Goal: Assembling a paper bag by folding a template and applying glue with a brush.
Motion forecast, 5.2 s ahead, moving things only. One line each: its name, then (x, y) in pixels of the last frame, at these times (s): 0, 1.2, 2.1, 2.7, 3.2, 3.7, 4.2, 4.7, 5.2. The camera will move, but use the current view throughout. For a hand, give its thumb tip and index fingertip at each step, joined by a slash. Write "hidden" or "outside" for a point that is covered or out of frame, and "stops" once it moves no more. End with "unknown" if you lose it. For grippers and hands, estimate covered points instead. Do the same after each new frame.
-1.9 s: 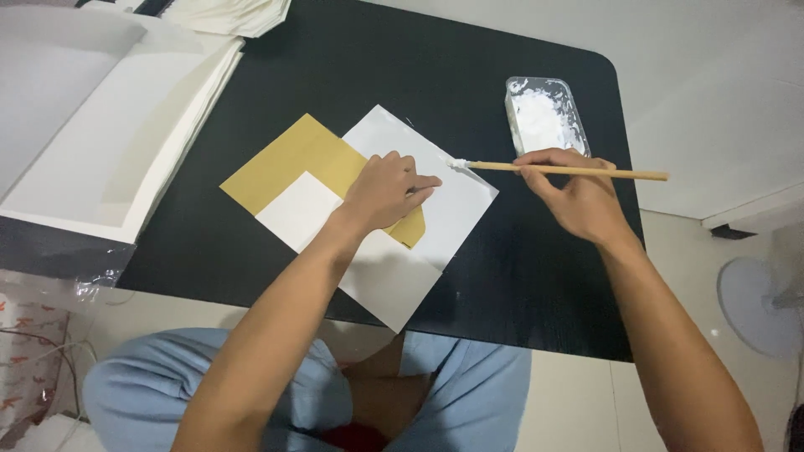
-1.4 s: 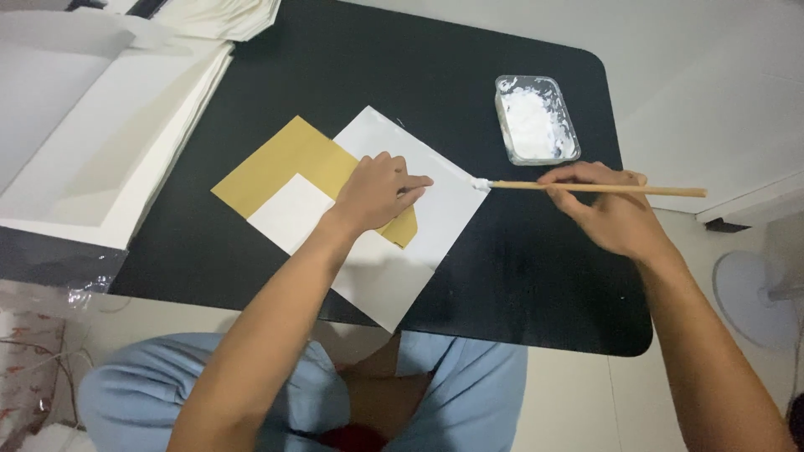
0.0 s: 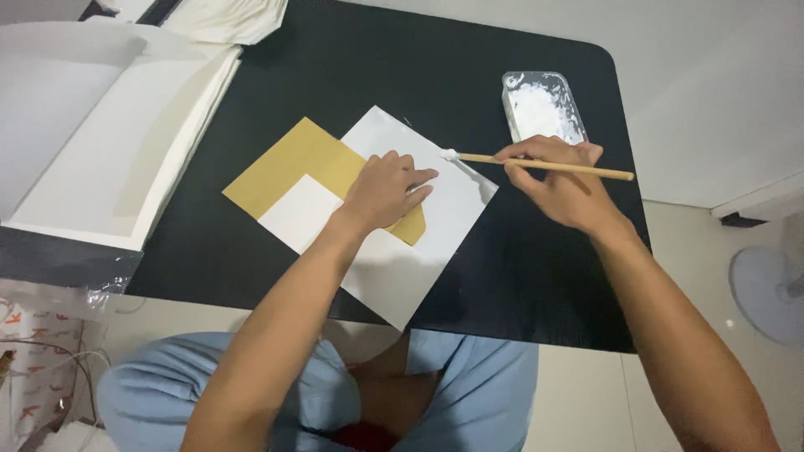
wooden glue brush: (538, 164) (509, 138) (537, 140) (502, 139) (543, 128) (459, 108) (469, 95) (466, 96) (449, 103)
left hand: (431, 184)/(432, 174) (428, 180)/(429, 167) (425, 170)/(425, 163) (408, 163)/(414, 156) (406, 160)/(411, 150) (403, 159)/(401, 141) stops
right hand: (507, 164)/(498, 159) (482, 136)/(474, 133) (506, 137)/(498, 136) (477, 142)/(467, 139) (512, 123)/(504, 128) (436, 108)/(427, 107) (441, 90)/(433, 92) (438, 96)/(429, 95) (427, 101)/(418, 102)

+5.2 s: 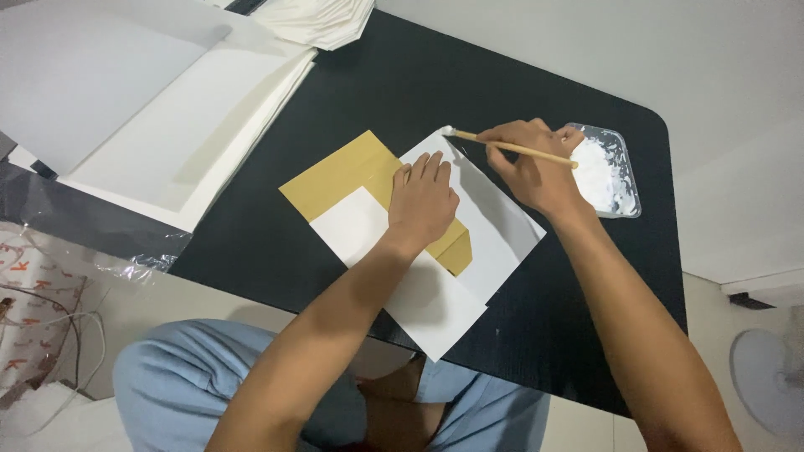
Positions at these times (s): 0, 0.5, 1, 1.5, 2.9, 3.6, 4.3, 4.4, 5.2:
wooden glue brush: (511, 147) (515, 149) (517, 158) (524, 161) (557, 174) (540, 181) (587, 223) (600, 232) (721, 239)
left hand: (449, 188)/(446, 167) (450, 188)/(447, 166) (450, 187)/(446, 164) (452, 190)/(446, 166) (451, 189)/(447, 165) (452, 189)/(449, 164) (454, 189)/(448, 166) (455, 189)/(449, 162) (462, 164)/(468, 161)
right hand: (492, 141)/(481, 140) (494, 140)/(482, 141) (494, 154)/(485, 152) (501, 153)/(490, 149) (530, 164)/(520, 163) (520, 176)/(507, 173) (552, 216)/(543, 213) (567, 235)/(554, 224) (691, 229)/(684, 223)

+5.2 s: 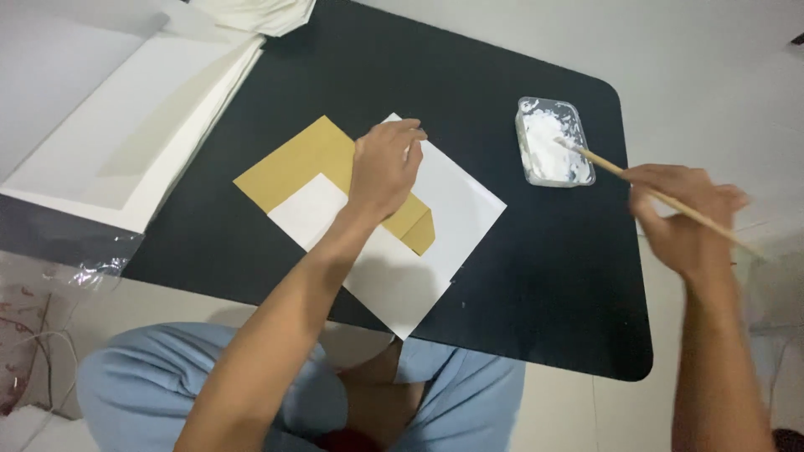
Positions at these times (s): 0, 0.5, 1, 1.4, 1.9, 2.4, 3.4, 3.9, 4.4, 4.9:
wooden glue brush: (656, 195) (574, 199) (568, 194) stops
white paper sheet: (411, 264) (411, 264) (388, 253) (387, 327) (369, 345) (373, 293) (400, 241) (406, 233) stops
yellow card template: (329, 161) (329, 161) (337, 167) (362, 221) (363, 218) (345, 199) (361, 171) (318, 166) stops
left hand: (417, 146)/(423, 143) (327, 254)/(326, 249) (348, 253)/(353, 240) (332, 303)/(342, 300) (320, 290)/(326, 283) (331, 279)/(337, 276) (377, 259)/(385, 248) (377, 260)/(386, 251) (381, 256)/(383, 252) (385, 263)/(386, 259)
right hand: (638, 191)/(632, 186) (569, 197)/(565, 180) (644, 231)/(645, 218) (490, 400)/(470, 354) (529, 287)/(490, 287) (473, 188)/(467, 203) (465, 166)/(470, 159) (444, 177)/(451, 171) (468, 166)/(466, 161) (457, 176)/(455, 175)

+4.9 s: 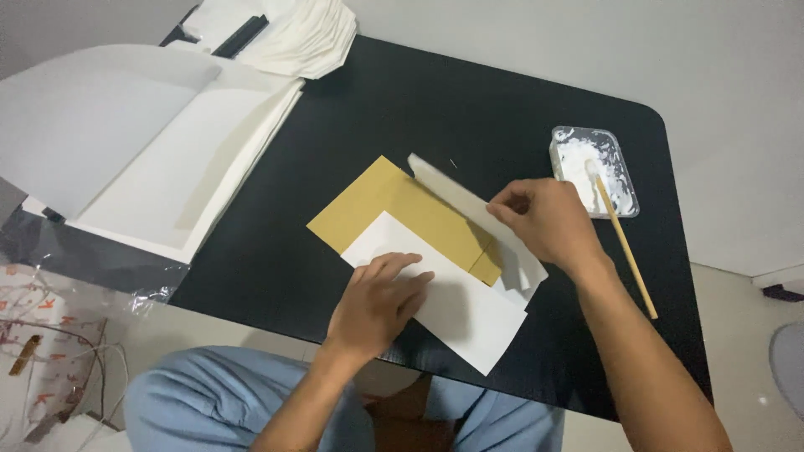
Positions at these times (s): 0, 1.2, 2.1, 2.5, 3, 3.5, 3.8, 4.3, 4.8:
left hand: (423, 298)/(424, 293) (433, 305)/(438, 277) (434, 296)/(438, 274) (435, 295)/(432, 278) (436, 296)/(436, 276) (430, 291)/(428, 272) (434, 288)/(429, 267) (436, 291)/(433, 265) (451, 311)/(433, 263)
right hand: (500, 211)/(498, 209) (463, 263)/(458, 255) (459, 267)/(454, 259) (440, 275)/(438, 271) (448, 265)/(449, 241) (454, 263)/(449, 256) (462, 259)/(450, 249) (473, 242)/(468, 236) (491, 210)/(493, 210)

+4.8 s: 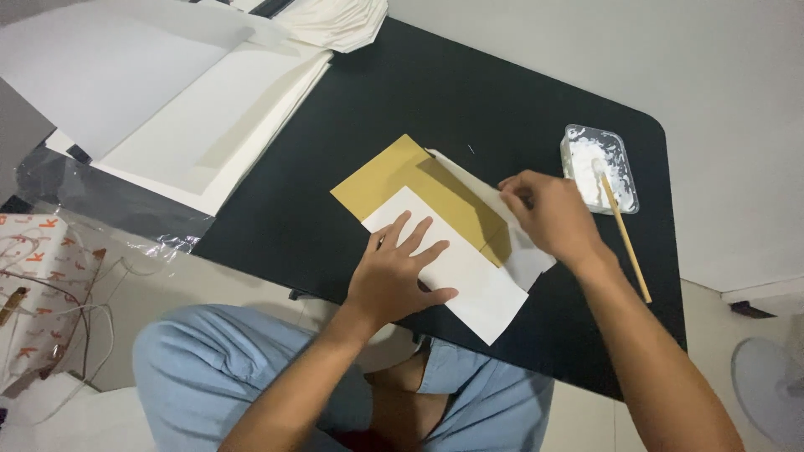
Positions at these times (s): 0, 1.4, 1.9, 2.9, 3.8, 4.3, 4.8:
white paper sheet: (457, 254) (450, 256) (446, 253) (422, 238) stops
yellow card template: (397, 173) (397, 173) (397, 173) (368, 157) (377, 155) stops
left hand: (461, 288)/(446, 243) (462, 297)/(447, 244) (453, 297)/(443, 246) (411, 280)/(406, 219) (415, 277)/(406, 219) (417, 267)/(409, 219) (419, 268)/(414, 219)
right hand: (507, 197)/(507, 197) (464, 245)/(457, 240) (457, 236)/(456, 232) (451, 300)/(456, 259) (496, 286)/(490, 280) (497, 278)/(494, 272) (485, 297)/(481, 294)

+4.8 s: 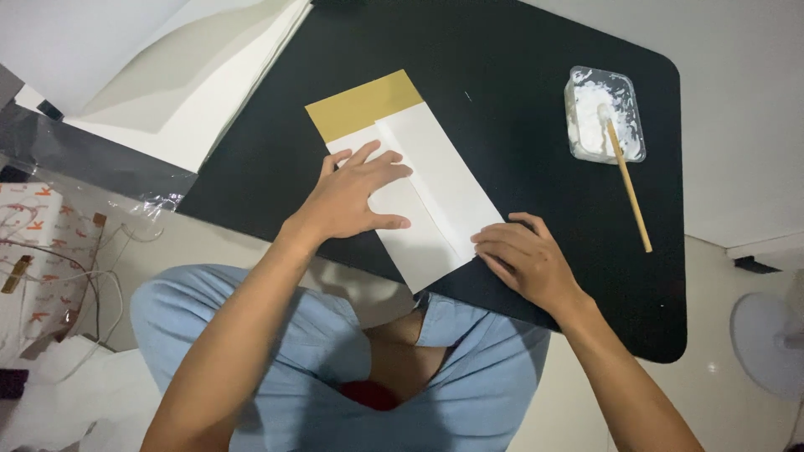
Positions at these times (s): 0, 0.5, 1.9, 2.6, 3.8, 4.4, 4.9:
white paper sheet: (417, 196) (417, 194) (396, 189) (403, 203) (404, 201) (403, 199) (406, 186)
yellow card template: (364, 105) (364, 105) (373, 89) (374, 96) (362, 100) stops
left hand: (411, 225)/(406, 174) (410, 222)/(405, 178) (399, 157)/(406, 145) (410, 181)/(417, 153) (409, 177)/(410, 154) (412, 178)/(411, 157) (404, 174)/(403, 172)
right hand: (480, 253)/(476, 251) (477, 253)/(473, 250) (420, 220)/(408, 201) (423, 332)/(420, 283) (412, 309)/(432, 257) (411, 299)/(429, 257) (380, 268)/(415, 215)

